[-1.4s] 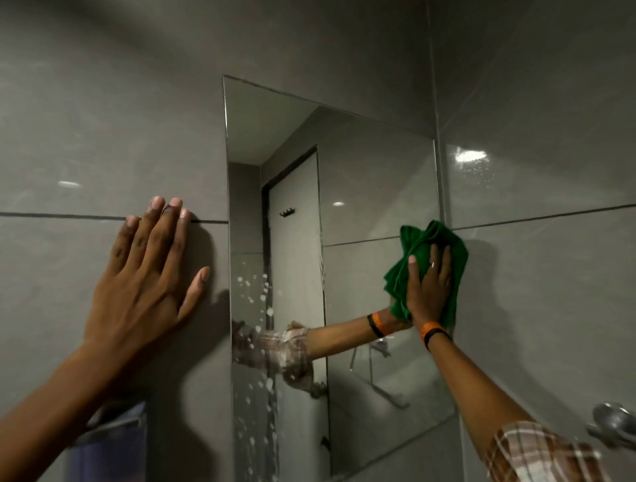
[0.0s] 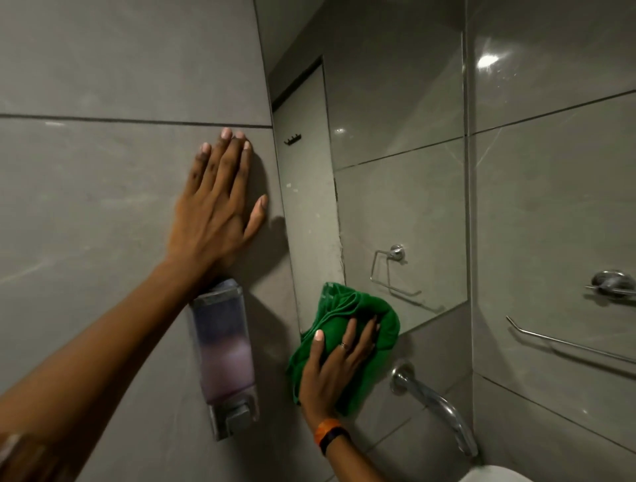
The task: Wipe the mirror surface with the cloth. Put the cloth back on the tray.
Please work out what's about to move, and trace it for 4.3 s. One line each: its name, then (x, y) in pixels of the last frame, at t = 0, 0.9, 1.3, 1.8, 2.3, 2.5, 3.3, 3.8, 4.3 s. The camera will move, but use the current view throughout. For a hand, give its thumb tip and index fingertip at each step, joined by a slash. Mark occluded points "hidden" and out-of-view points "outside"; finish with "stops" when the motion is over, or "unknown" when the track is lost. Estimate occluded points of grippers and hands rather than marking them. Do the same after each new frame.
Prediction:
green cloth: (345, 345) (330, 162) (314, 58) outside (252, 9) (166, 51) outside outside outside
left hand: (267, 195)/(240, 139) (250, 161)/(223, 108) (236, 119)/(206, 65) (236, 117)/(208, 63) (138, 108)/(94, 48) (6, 124)/outside outside outside outside
right hand: (321, 330)/(351, 318) (299, 123)/(342, 118) (279, 13)/(326, 7) outside (206, 9)/outside (131, 73)/(100, 5) outside outside outside

